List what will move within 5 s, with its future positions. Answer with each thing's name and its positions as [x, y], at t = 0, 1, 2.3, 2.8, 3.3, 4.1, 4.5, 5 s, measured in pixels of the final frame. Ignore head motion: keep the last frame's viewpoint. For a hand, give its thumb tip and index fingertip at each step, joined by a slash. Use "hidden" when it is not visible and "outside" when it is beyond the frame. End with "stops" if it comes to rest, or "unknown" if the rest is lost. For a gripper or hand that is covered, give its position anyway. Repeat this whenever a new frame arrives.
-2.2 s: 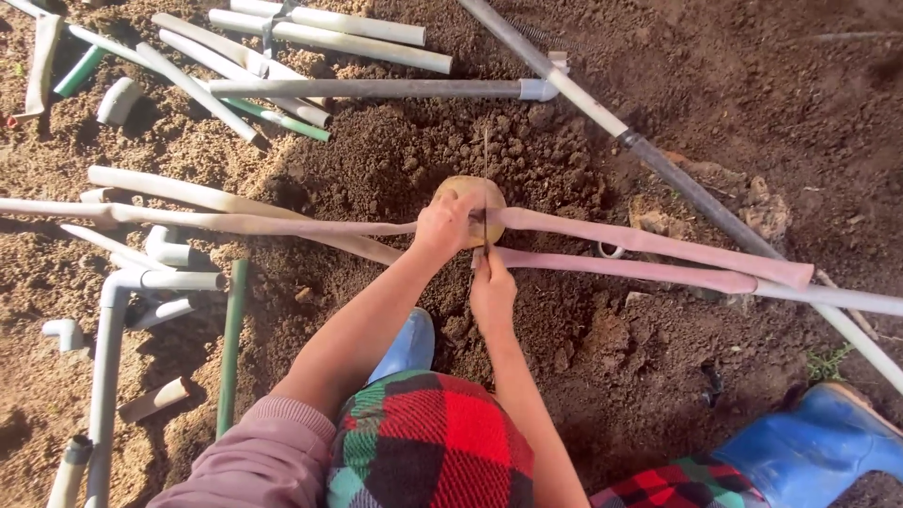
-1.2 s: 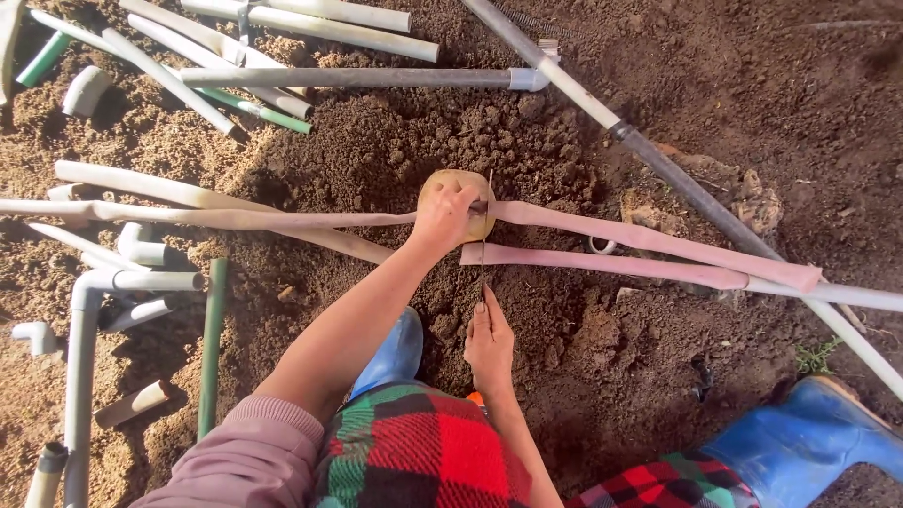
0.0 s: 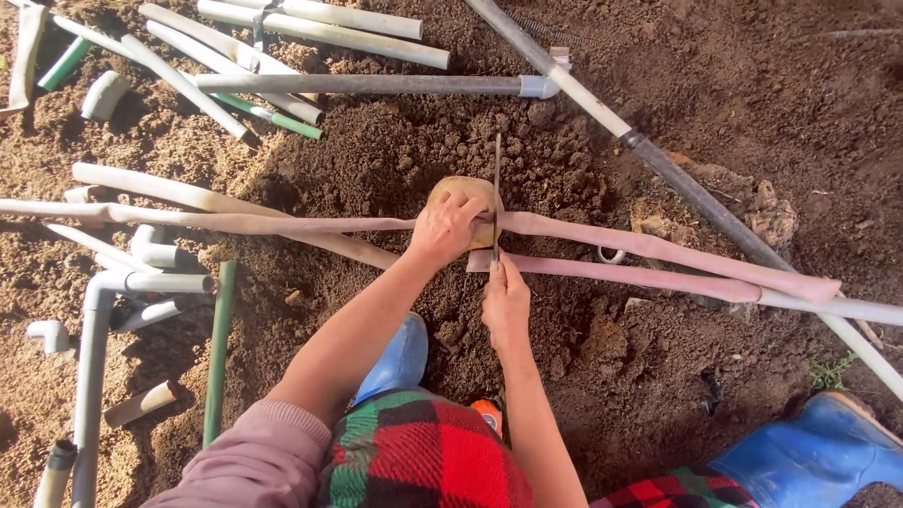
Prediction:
hacksaw blade: [497, 209] [498, 212] [497, 208] [499, 205] [500, 246] [496, 239] [493, 243] [497, 209]
right hand: [500, 263]/[497, 253] [501, 269]/[498, 262] [496, 258]/[500, 249] [499, 260]/[499, 250] [497, 314]/[500, 299] [501, 301]/[503, 288] [490, 302]/[497, 290] [494, 260]/[500, 249]

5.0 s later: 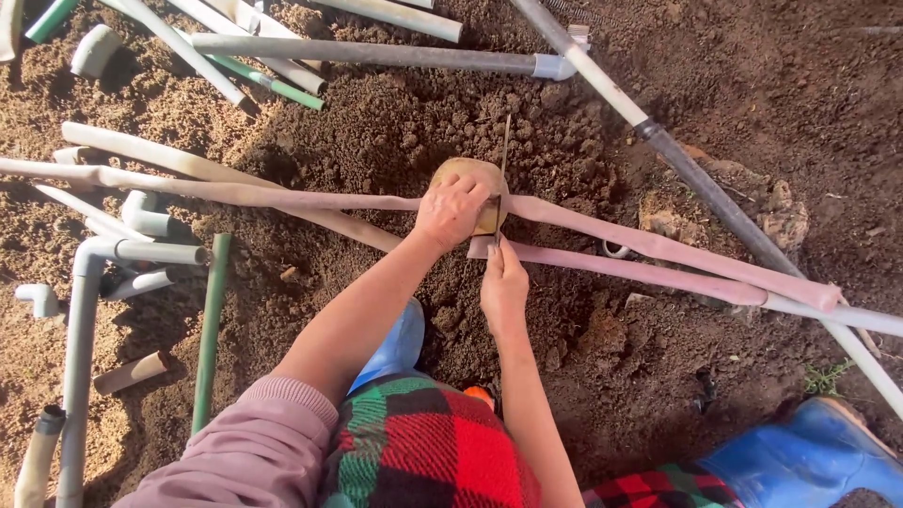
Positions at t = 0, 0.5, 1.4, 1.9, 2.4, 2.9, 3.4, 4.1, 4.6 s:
hacksaw blade: [501, 195] [500, 230] [497, 231] [495, 220] [499, 183] [500, 205] [501, 232] [499, 219] [504, 181]
right hand: [495, 247]/[501, 237] [499, 296]/[503, 282] [491, 292]/[497, 279] [488, 281]/[495, 271] [500, 229]/[503, 222] [491, 262]/[499, 253] [501, 296]/[506, 283] [498, 279]/[501, 268] [493, 234]/[501, 225]

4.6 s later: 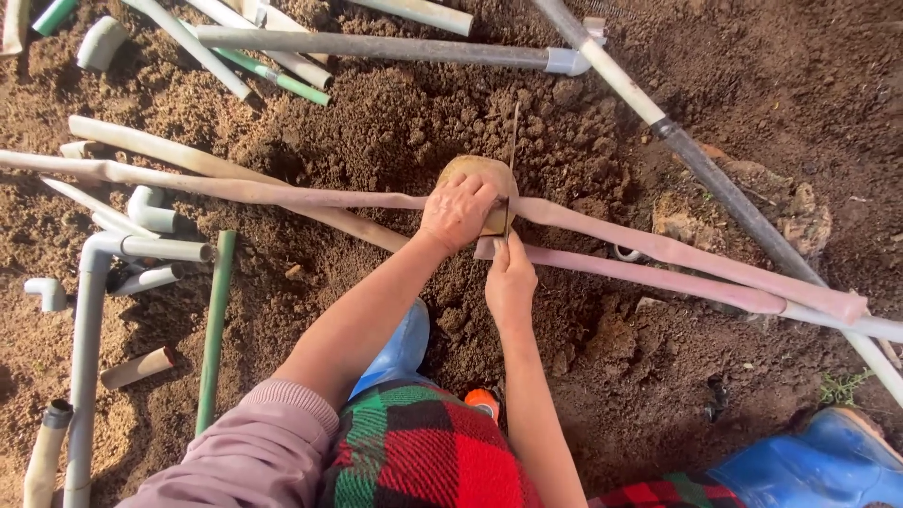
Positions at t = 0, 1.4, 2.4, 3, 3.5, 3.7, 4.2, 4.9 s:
hacksaw blade: [511, 181] [504, 253] [511, 261] [506, 236] [505, 238] [504, 235] [496, 219] [499, 182]
right hand: [498, 236]/[507, 226] [497, 327]/[500, 304] [515, 334]/[517, 302] [504, 312]/[515, 285] [500, 315]/[513, 288] [492, 312]/[508, 288] [494, 293]/[498, 272] [494, 254]/[502, 232]

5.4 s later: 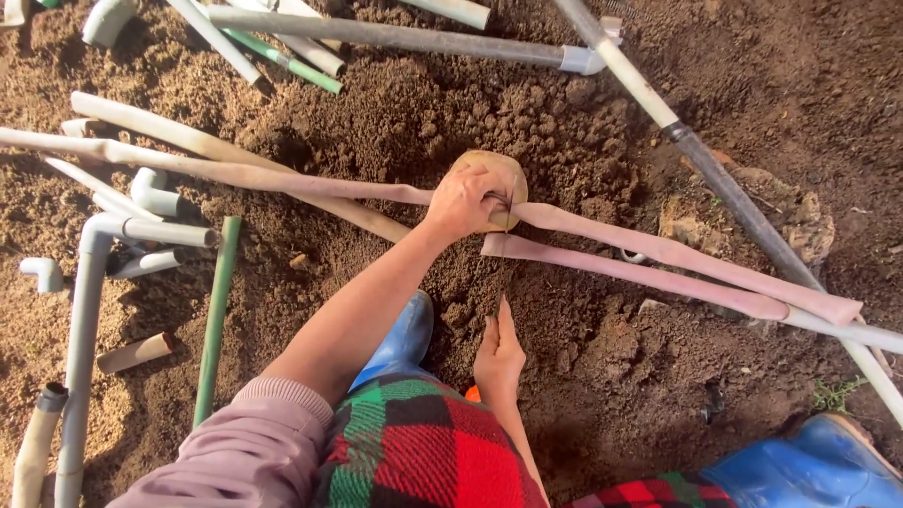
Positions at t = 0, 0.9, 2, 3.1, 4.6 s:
hacksaw blade: [506, 243] [516, 171] [506, 219] [506, 232] [513, 187]
left hand: [498, 203]/[499, 193] [498, 203]/[493, 195] [501, 183]/[497, 173] [499, 187]/[496, 178] [508, 194]/[499, 185]
right hand: [492, 323]/[505, 301] [510, 237]/[519, 216] [497, 294]/[507, 277] [495, 298]/[508, 280] [500, 256]/[510, 236]

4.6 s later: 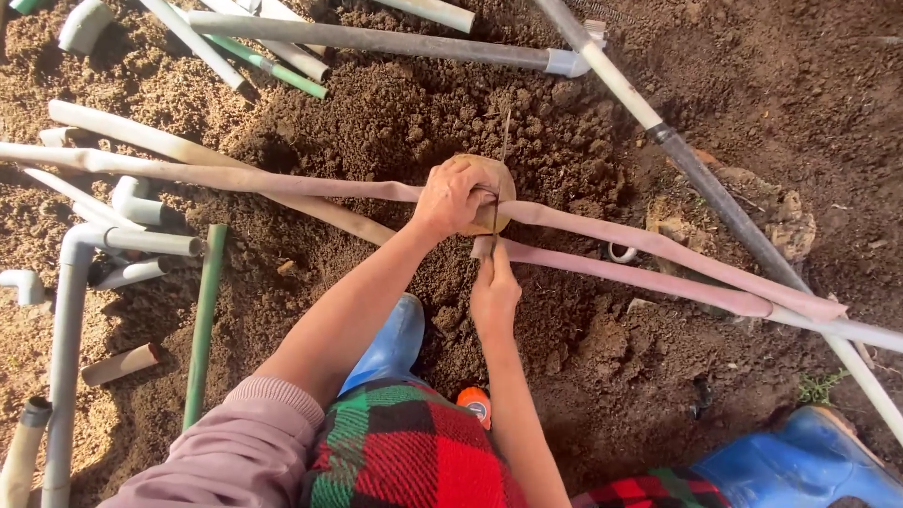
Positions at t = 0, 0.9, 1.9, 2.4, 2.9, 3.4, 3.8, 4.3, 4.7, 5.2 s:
hacksaw blade: [499, 190] [498, 196] [485, 233] [500, 183] [498, 175] [495, 211] [501, 191] [499, 172] [496, 207] [497, 204]
right hand: [486, 259]/[497, 238] [489, 267]/[501, 243] [470, 303]/[479, 281] [492, 234]/[498, 208] [481, 232]/[491, 209] [488, 279]/[499, 262] [488, 259]/[490, 241] [492, 230]/[492, 212] [483, 271]/[497, 255] [486, 274]/[498, 252]

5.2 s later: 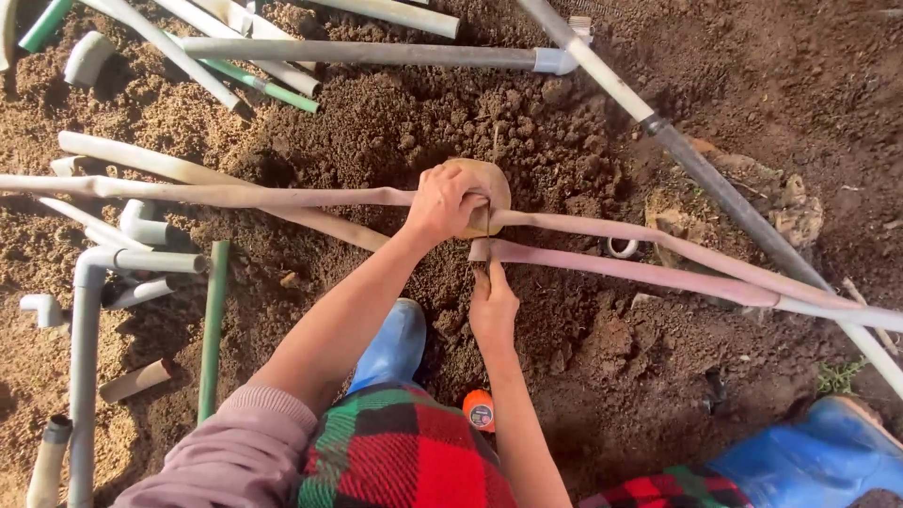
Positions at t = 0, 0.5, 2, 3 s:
hacksaw blade: [491, 206] [488, 211] [490, 184] [493, 194]
right hand: [484, 276]/[495, 254] [474, 276]/[489, 258] [489, 244]/[487, 220] [488, 265]/[493, 238]

